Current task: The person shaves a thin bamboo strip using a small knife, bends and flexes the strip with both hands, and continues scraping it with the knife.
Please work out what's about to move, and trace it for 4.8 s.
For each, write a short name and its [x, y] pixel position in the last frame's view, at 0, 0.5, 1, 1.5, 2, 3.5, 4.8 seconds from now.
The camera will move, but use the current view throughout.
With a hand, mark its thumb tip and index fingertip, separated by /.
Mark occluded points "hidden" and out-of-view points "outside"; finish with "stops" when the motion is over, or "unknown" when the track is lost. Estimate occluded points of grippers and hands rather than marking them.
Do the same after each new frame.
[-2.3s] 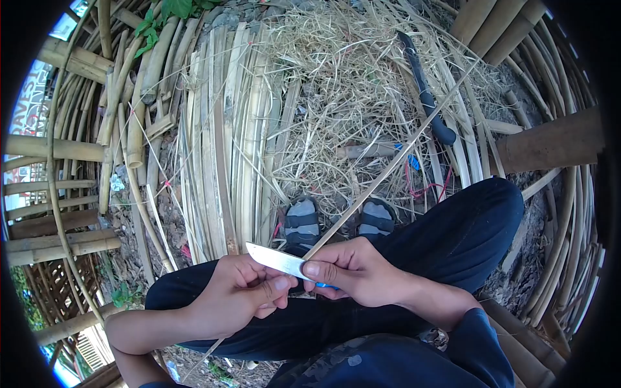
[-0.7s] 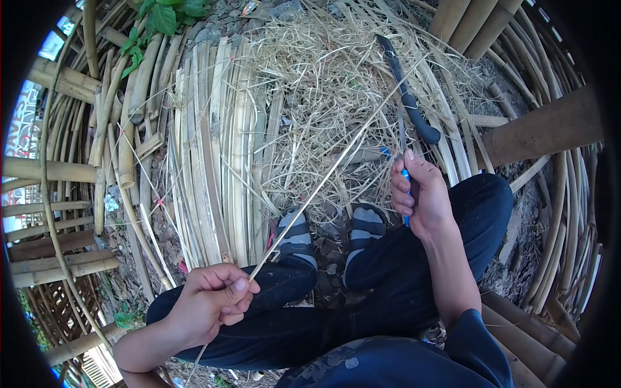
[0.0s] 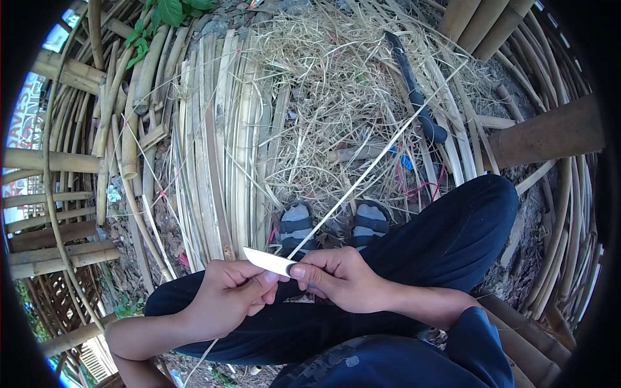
small knife with blue handle: [287, 268] [299, 250] [344, 192] [291, 258] [321, 223] [409, 167] [333, 247]
thin bamboo strip: [317, 228] [315, 222] [305, 227] [309, 231] [301, 227] [350, 212] [348, 218]
left hand: [272, 275]/[286, 279] [271, 273]/[283, 277] [266, 275]/[282, 285] [273, 275]/[288, 271] [263, 279]/[275, 267] [248, 300]/[262, 294] [323, 262]/[330, 259]
right hand: [294, 269]/[302, 288] [306, 251]/[315, 274] [351, 190]/[350, 221] [296, 258]/[306, 283] [326, 222]/[331, 251] [426, 143]/[409, 155] [342, 251]/[342, 281]

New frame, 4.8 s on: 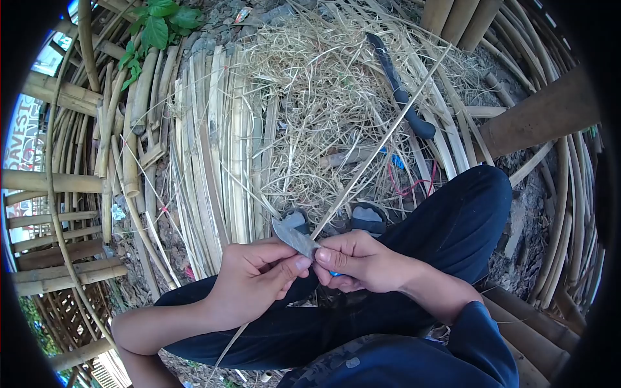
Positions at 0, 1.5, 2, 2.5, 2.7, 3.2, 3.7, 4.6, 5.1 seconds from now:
small knife with blue handle: [311, 248] [312, 239] [333, 202] [318, 220] [328, 206] [307, 220] [325, 201] [341, 185] [345, 171]
thin bamboo strip: [326, 220] [312, 215] [305, 211] [314, 208] [310, 210] [303, 211] [304, 208] [310, 200] [310, 197]
left hand: [303, 263]/[311, 260] [280, 258]/[297, 257] [280, 265]/[292, 259] [283, 265]/[294, 258] [278, 263]/[286, 255] [262, 257]/[272, 240] [261, 259]/[271, 249] [255, 261]/[264, 249] [256, 262]/[263, 253]
right hand: [319, 252]/[323, 281] [307, 251]/[327, 251] [329, 211]/[347, 217] [314, 231]/[333, 233] [325, 215]/[342, 224] [304, 228]/[325, 235] [322, 209]/[338, 218] [342, 190]/[355, 203] [348, 176]/[361, 189]

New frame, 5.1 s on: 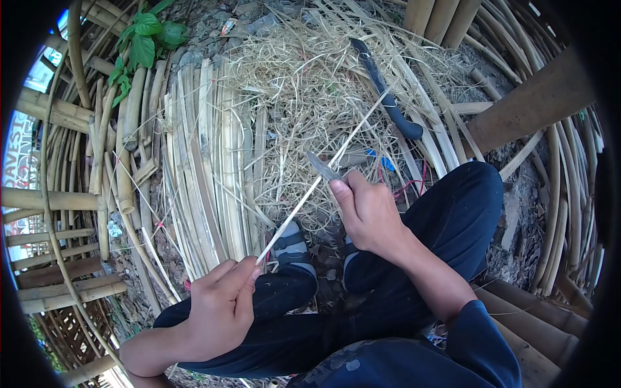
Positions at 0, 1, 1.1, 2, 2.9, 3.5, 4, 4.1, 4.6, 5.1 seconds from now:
small knife with blue handle: [334, 178] [368, 140] [364, 140] [299, 221] [323, 171] [329, 120] [397, 68] [368, 75] [256, 306] [259, 305]
thin bamboo strip: [300, 205] [304, 212] [302, 212] [283, 235] [280, 221] [271, 199] [265, 185] [262, 186] [277, 252] [275, 257]
left hand: [251, 271]/[258, 262] [245, 297]/[255, 289] [245, 298]/[253, 291] [244, 310]/[253, 303] [227, 316]/[234, 308] [212, 309]/[220, 300] [208, 307]/[216, 300] [211, 302]/[222, 299] [246, 307]/[255, 319] [247, 305]/[259, 320]
right hand: [337, 182]/[350, 194] [375, 141]/[381, 164] [371, 142]/[379, 164] [296, 232]/[316, 231] [324, 179]/[343, 178] [334, 121]/[351, 124] [396, 66]/[399, 85] [368, 75]/[363, 96] [258, 308]/[266, 318] [260, 308]/[271, 319]

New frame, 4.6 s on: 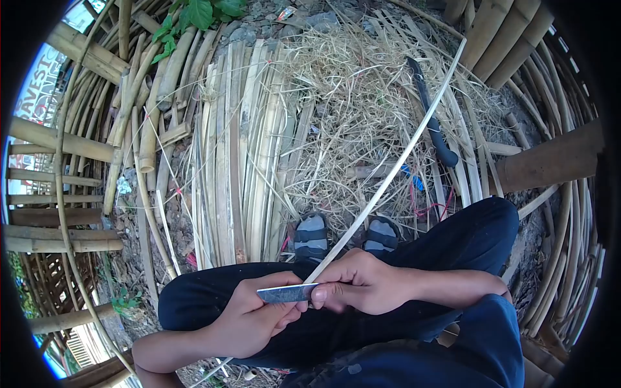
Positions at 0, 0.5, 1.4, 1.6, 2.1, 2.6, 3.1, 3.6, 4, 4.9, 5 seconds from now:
small knife with blue handle: [309, 292] [310, 291] [374, 193] [346, 225] [324, 273] [332, 265] [352, 219] [406, 184] [386, 206] [375, 213] [354, 254]
thin bamboo strip: [343, 242] [339, 246] [328, 231] [319, 231] [341, 240] [338, 240] [335, 228] [361, 226] [357, 221] [354, 233] [356, 230]
left hand: [300, 292]/[306, 305] [300, 290]/[308, 307] [283, 293]/[290, 313] [283, 283]/[289, 306] [294, 291]/[298, 316] [294, 288]/[295, 316] [290, 285]/[295, 312] [318, 293]/[326, 313] [338, 253]/[349, 265] [333, 276]/[341, 279] [330, 276]/[338, 280]
right hand: [314, 295]/[314, 305] [314, 294]/[316, 308] [377, 190]/[372, 218] [347, 226]/[349, 247] [326, 272]/[333, 288] [333, 264]/[339, 278] [352, 222]/[349, 241] [382, 187]/[378, 196] [386, 209]/[372, 232] [358, 231]/[379, 229] [340, 267]/[365, 253]

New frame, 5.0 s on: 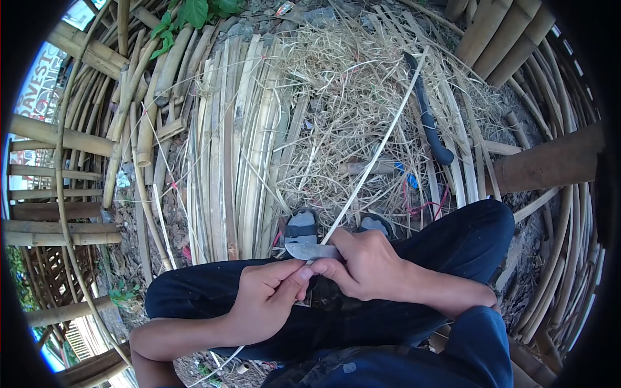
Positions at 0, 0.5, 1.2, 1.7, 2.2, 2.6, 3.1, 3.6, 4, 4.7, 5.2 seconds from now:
small knife with blue handle: [330, 253] [326, 261] [343, 233] [330, 251] [367, 194] [329, 257] [348, 230] [365, 196] [390, 144] [433, 112] [423, 183]
thin bamboo strip: [334, 228] [331, 230] [323, 222] [338, 222] [334, 212] [343, 220] [336, 209] [330, 204] [342, 202] [295, 222] [354, 226]
left hand: [305, 274]/[314, 278] [304, 275]/[314, 275] [299, 268]/[308, 272] [302, 280]/[310, 283] [299, 280]/[305, 285] [306, 280]/[311, 274] [298, 277]/[301, 275] [293, 277]/[297, 275] [288, 298]/[293, 297] [242, 331]/[250, 332] [282, 317]/[289, 316]
right hand: [314, 265]/[343, 252] [309, 277]/[339, 258] [327, 247]/[359, 233] [318, 265]/[348, 258] [354, 201]/[374, 215] [315, 271]/[346, 260] [332, 244]/[367, 232] [351, 205]/[382, 205] [389, 149]/[400, 176] [431, 115]/[422, 151] [402, 160]/[398, 179]

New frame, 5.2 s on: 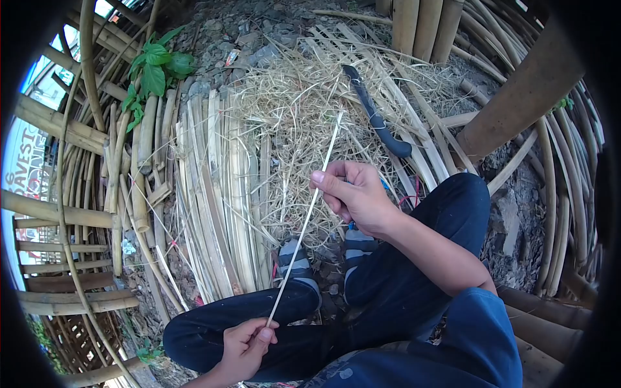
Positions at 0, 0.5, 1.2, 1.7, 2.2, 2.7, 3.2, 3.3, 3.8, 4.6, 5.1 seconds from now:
small knife with blue handle: [346, 184] [317, 223] [326, 201] [319, 217] [340, 152] [351, 168] [326, 191] [321, 196] [324, 209] [290, 261] [310, 206]
thin bamboo strip: [301, 238] [301, 257] [299, 270] [293, 269] [293, 269] [300, 255] [310, 225] [297, 218] [299, 235] [301, 225] [292, 225]
left hand: [269, 329]/[277, 328] [304, 270]/[323, 269] [302, 283]/[314, 284] [295, 278]/[303, 275] [289, 286]/[303, 288] [293, 278]/[305, 275] [290, 276]/[299, 274] [281, 272]/[294, 268] [290, 275]/[304, 269] [280, 275]/[291, 270] [273, 279]/[286, 276]
right hand: [317, 173]/[324, 188] [301, 239]/[318, 231] [311, 219]/[340, 206] [307, 231]/[336, 215] [331, 163]/[355, 172] [323, 173]/[316, 189] [344, 158]/[345, 155] [317, 208]/[325, 185] [298, 214]/[306, 224] [292, 263]/[303, 279] [309, 203]/[318, 222]

